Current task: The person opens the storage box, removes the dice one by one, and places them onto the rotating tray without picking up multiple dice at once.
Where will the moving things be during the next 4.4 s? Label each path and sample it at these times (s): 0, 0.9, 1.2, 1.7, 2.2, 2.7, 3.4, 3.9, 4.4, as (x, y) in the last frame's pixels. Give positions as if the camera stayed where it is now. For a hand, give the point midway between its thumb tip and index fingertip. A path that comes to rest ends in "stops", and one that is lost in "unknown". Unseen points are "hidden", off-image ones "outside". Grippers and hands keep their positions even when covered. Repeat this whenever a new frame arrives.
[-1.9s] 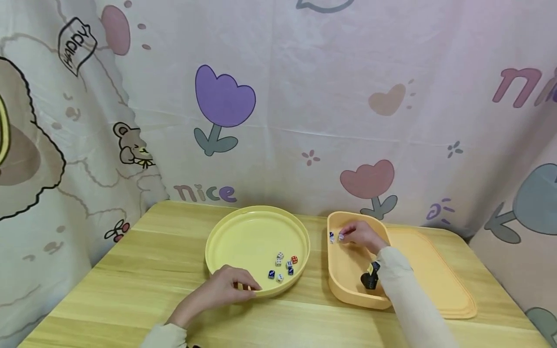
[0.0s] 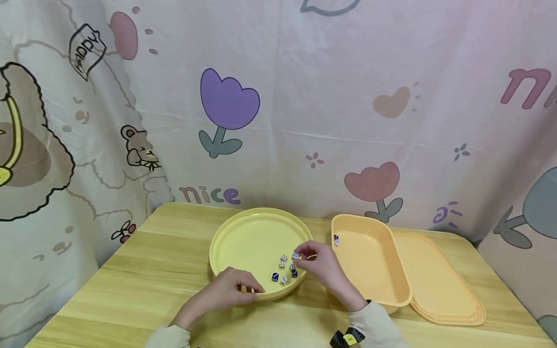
white die with blue pips: (296, 255) (289, 274) stops
right hand: (289, 261) (283, 262) (284, 260) (285, 258) (301, 245) (323, 229) (335, 223) (335, 237) (333, 246)

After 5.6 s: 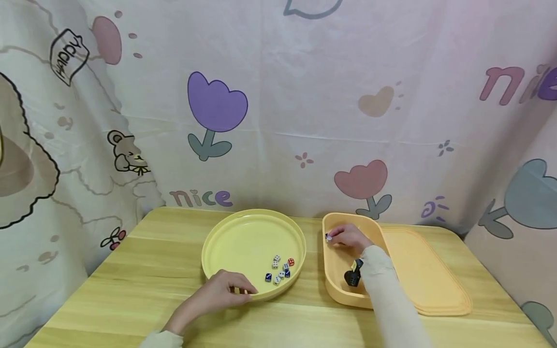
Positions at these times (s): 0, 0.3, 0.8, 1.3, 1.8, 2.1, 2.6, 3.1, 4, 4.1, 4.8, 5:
white die with blue pips: (329, 238) (331, 225) (317, 222) (293, 238) (277, 251) (271, 269) stops
right hand: (324, 243) (326, 229) (311, 226) (287, 242) (270, 256) (269, 258) (270, 254) (273, 249) (280, 246) (284, 244) (319, 216) (325, 218)

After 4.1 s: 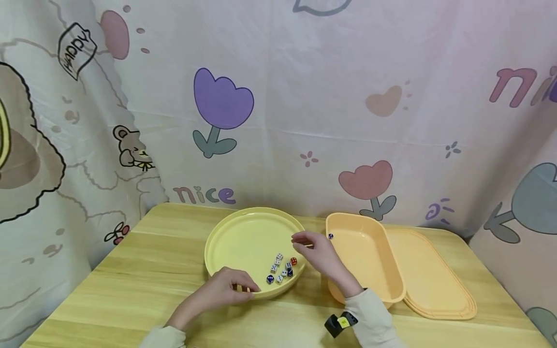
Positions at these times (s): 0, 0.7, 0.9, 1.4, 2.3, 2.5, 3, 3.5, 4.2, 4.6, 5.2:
dark blue die: (331, 236) (331, 236) (331, 236) (331, 236) (332, 235) (333, 236) (334, 234) (337, 225) (327, 220) (308, 228) (294, 233)
right hand: (287, 242) (323, 216) (329, 217) (328, 229) (326, 242) (327, 242) (328, 240) (331, 229) (320, 225) (301, 232) (287, 238)

